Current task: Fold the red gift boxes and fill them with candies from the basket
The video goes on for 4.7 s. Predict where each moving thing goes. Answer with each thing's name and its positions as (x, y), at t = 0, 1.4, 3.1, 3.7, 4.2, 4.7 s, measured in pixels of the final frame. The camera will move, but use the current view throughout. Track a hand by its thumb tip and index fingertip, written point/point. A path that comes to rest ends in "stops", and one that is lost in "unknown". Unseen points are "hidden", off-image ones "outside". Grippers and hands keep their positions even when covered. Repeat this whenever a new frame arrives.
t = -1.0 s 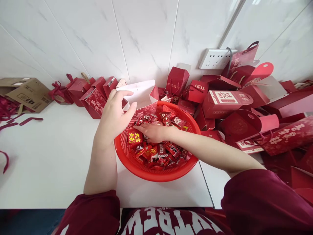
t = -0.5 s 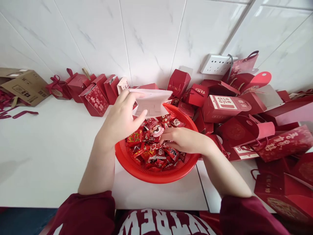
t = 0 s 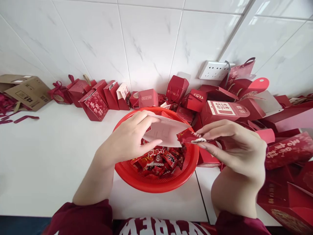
red floral gift box with white lettering: (164, 131) (146, 108) stops
left hand: (159, 140)/(160, 125) (135, 108)/(140, 104) (139, 115)/(141, 106) stops
right hand: (200, 146)/(205, 141) (178, 130)/(172, 127) unknown

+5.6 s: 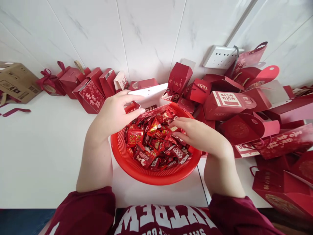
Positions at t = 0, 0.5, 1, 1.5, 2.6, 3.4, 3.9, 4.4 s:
red floral gift box with white lettering: (151, 101) (152, 107) (153, 107) (159, 137) (146, 103) (142, 109) (140, 108) (153, 131)
small dark red candy packet: (151, 108) (151, 111) (154, 114) hidden hidden hidden hidden hidden
red candy with yellow lettering: hidden hidden hidden hidden hidden hidden (171, 120) (214, 126)
left hand: (143, 110)/(146, 100) (145, 118)/(148, 101) (146, 117)/(148, 103) (146, 141)/(154, 127) (138, 100)/(136, 93) (139, 116)/(140, 104) (129, 107)/(135, 102) (139, 123)/(156, 122)
right hand: (173, 131)/(168, 129) (156, 148)/(152, 142) (164, 144)/(157, 151) unknown

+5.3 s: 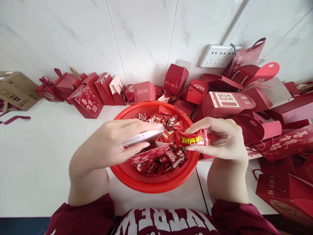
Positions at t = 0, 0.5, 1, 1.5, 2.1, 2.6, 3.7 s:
red floral gift box with white lettering: (147, 145) (154, 140) (161, 153) (157, 141) (155, 136) (156, 134) (153, 168)
red candy with yellow lettering: (192, 138) (196, 142) (183, 160) hidden hidden hidden hidden
left hand: (146, 144)/(162, 131) (145, 128)/(147, 131) (152, 144)/(138, 158) (149, 133)/(132, 147) (147, 126)/(147, 120) (148, 137)/(137, 140) (146, 142)/(141, 146)
right hand: (185, 150)/(187, 135) (185, 152)/(189, 137) (181, 166)/(175, 156) (177, 152)/(164, 135) (164, 128)/(160, 122) (164, 125)/(160, 120) (168, 159)/(163, 142)

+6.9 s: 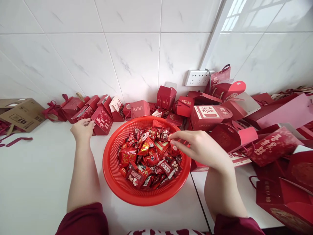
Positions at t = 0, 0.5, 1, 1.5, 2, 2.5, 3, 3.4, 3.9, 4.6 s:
red floral gift box with white lettering: (102, 121) (95, 120) stops
plain red gift box with window: (204, 98) (203, 96) (201, 94) (153, 131) (150, 142) (150, 149) (143, 153) (145, 151) (144, 127) (127, 116)
left hand: (95, 118)/(92, 117) (113, 125)/(113, 122) (109, 135)/(110, 130) (128, 144)/(131, 140) (143, 147)/(153, 131) (138, 153)/(147, 154) (145, 162)/(136, 165) (141, 157)/(152, 141) (136, 132)/(145, 122) (121, 128)/(118, 110)
right hand: (173, 142)/(169, 141) (186, 97)/(182, 96) (203, 75)/(202, 77) (176, 108)/(176, 110) (158, 128)/(159, 123) (158, 145)/(156, 146) (158, 150)/(150, 153) (160, 158)/(153, 142) (156, 139)/(151, 123) (171, 129)/(167, 126)

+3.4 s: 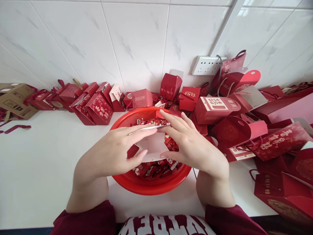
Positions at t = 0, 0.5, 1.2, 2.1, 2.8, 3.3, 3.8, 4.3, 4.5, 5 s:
plain red gift box with window: (149, 142) (147, 117) (128, 104) (124, 105) (131, 106) (105, 144) stops
large red snack packet with blue and white print: (160, 115) (160, 115) (160, 115) (156, 118) (158, 131) (153, 133) (146, 127) (152, 128) (152, 132) (151, 132)
left hand: (145, 148)/(156, 132) (138, 122)/(148, 111) (122, 117)/(119, 97) (117, 114)/(115, 98) (130, 112)/(134, 108) (156, 141)/(154, 125) (147, 125)/(145, 112) (145, 124)/(147, 121) (145, 121)/(145, 130) (145, 121)/(144, 130)
right hand: (164, 149)/(157, 133) (159, 129)/(155, 112) (176, 120)/(172, 117) (161, 123)/(161, 121) (175, 132)/(165, 126) (163, 141)/(162, 111) (159, 131)/(166, 128) (161, 128)/(158, 122) (160, 130)/(155, 121) (158, 130)/(152, 124)

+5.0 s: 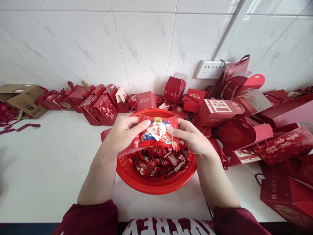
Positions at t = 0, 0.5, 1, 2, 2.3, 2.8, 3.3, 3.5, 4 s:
plain red gift box with window: (116, 141) (116, 141) (116, 141) (134, 150) (138, 152) (146, 163) (162, 160) (158, 147) (161, 129)
large red snack packet with blue and white print: (158, 131) (158, 132) (160, 136) (165, 132) (167, 127) (172, 123) (177, 112) (207, 99) hidden
left hand: (153, 121)/(151, 130) (153, 121)/(150, 131) (159, 141)/(151, 141) unknown
right hand: (166, 129)/(159, 123) (166, 131)/(162, 126) (168, 141)/(164, 127) (172, 135)/(169, 130) (171, 132)/(167, 125) (174, 127)/(171, 120) (180, 117)/(178, 111) (203, 106)/(204, 94) unknown

